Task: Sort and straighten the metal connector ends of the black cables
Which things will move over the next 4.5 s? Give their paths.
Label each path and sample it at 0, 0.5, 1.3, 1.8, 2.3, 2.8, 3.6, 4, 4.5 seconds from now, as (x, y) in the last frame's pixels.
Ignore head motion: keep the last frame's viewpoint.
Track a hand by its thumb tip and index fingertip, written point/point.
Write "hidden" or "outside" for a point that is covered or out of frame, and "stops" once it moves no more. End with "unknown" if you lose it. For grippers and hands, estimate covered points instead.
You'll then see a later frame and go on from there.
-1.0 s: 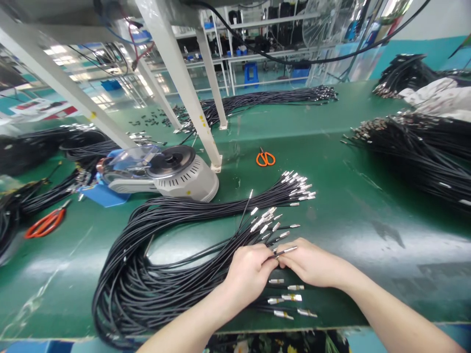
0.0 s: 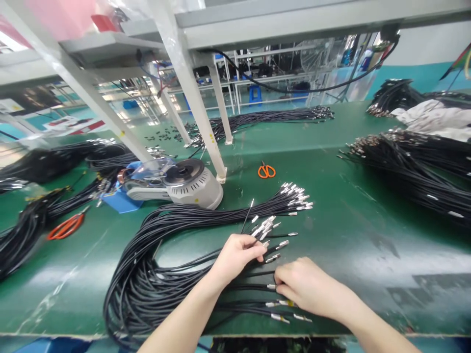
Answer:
left hand: (265, 247)/(263, 261) (258, 245)/(260, 230) (269, 265)/(267, 275) (239, 228)/(242, 228) (283, 271)/(281, 277) (282, 266)/(280, 277) (277, 297)/(278, 286) (276, 295)/(273, 298) (272, 264)/(267, 278)
right hand: (282, 282)/(286, 290) (278, 263)/(281, 272) (276, 263)/(279, 275) (303, 282)/(301, 287) (292, 262)/(295, 271) (291, 266)/(300, 278) (295, 300)/(300, 305) (295, 292)/(294, 300) (284, 258)/(291, 274)

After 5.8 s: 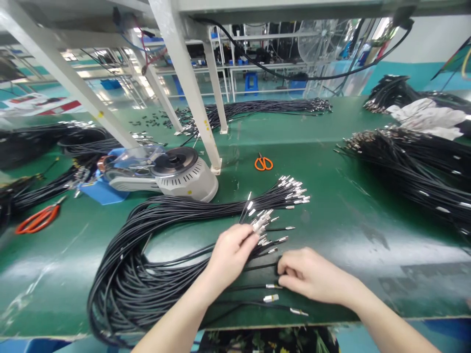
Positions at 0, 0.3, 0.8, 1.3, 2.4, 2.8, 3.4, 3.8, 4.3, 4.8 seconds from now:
black cable bundle with silver connectors: (153, 277) (152, 284) (156, 283) (158, 277) (161, 289) (162, 287) (163, 283) (162, 284) (150, 292) (148, 288)
left hand: (258, 235)/(256, 248) (244, 218)/(247, 214) (265, 274)/(264, 280) (268, 269)/(267, 279) (291, 286)/(286, 284) (291, 283)/(288, 292) (293, 281)/(291, 290) (294, 278)/(290, 287) (259, 237)/(257, 218) (269, 297)/(264, 308)
right hand: (281, 275)/(283, 280) (279, 279)/(277, 285) (280, 265)/(281, 278) (279, 266)/(277, 274) (306, 282)/(304, 291) (304, 282)/(307, 294) (303, 280)/(305, 293) (301, 276)/(300, 286) (282, 303)/(280, 299) (281, 292)/(279, 296)

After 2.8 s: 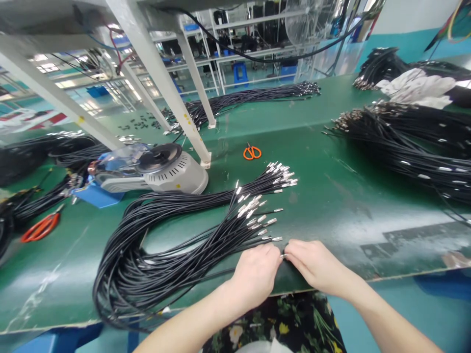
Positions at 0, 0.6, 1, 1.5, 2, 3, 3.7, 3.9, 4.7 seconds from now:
black cable bundle with silver connectors: (156, 270) (157, 267) (157, 268) (144, 274) (144, 272) (149, 270) (147, 272) (147, 272) (157, 265)
left hand: (278, 258)/(276, 266) (280, 255)/(279, 265) (281, 253)/(279, 262) (243, 218)/(240, 202) (257, 271)/(254, 281) (263, 259)/(261, 273) (249, 240)/(254, 228) (284, 334)/(293, 295) (273, 249)/(272, 260)
right hand: (290, 255)/(293, 266) (289, 254)/(292, 265) (287, 251)/(288, 260) (270, 275)/(269, 273) (268, 266)/(267, 270) (268, 257)/(270, 267) (251, 326)/(249, 331) unknown

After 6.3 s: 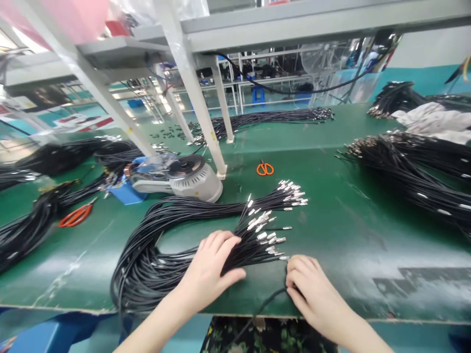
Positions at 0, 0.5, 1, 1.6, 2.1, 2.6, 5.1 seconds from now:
black cable bundle with silver connectors: (163, 269) (156, 263) (157, 258) (175, 247) (164, 249) (96, 232) hidden
left hand: (240, 270)/(240, 242) (175, 305)/(188, 268) (168, 290)/(193, 257) (191, 302)/(196, 255) (209, 279)/(210, 256) (42, 282)/(29, 270) unknown
right hand: (294, 281)/(294, 291) (275, 259)/(273, 265) (243, 215)/(240, 210) (237, 206)/(231, 206) (236, 210)/(227, 213) (162, 220)/(167, 226) unknown

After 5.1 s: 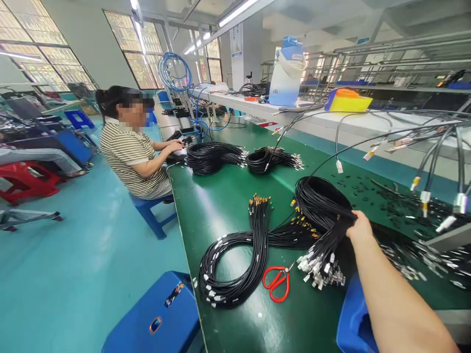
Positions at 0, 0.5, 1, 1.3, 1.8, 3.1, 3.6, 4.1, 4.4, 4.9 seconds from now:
black cable bundle with yellow tips: (232, 265) (232, 265) (228, 258) (204, 277) (179, 310) hidden hidden hidden hidden hidden

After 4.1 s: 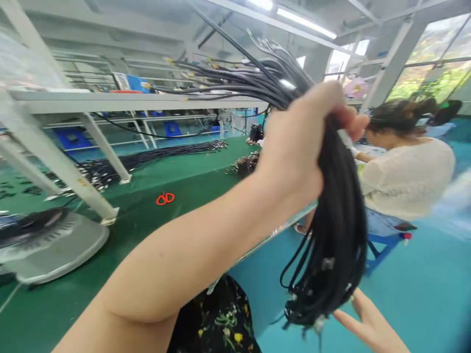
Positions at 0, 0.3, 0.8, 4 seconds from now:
black cable bundle with yellow tips: (340, 221) (379, 260) (344, 168) (302, 153)
left hand: (330, 102)/(342, 114) (413, 144)/(424, 164) (380, 185)/(372, 178) (329, 27)/(333, 22)
right hand: (336, 307)/(329, 270) (352, 294)/(362, 264) (367, 257)/(368, 263) (326, 276)/(313, 252)

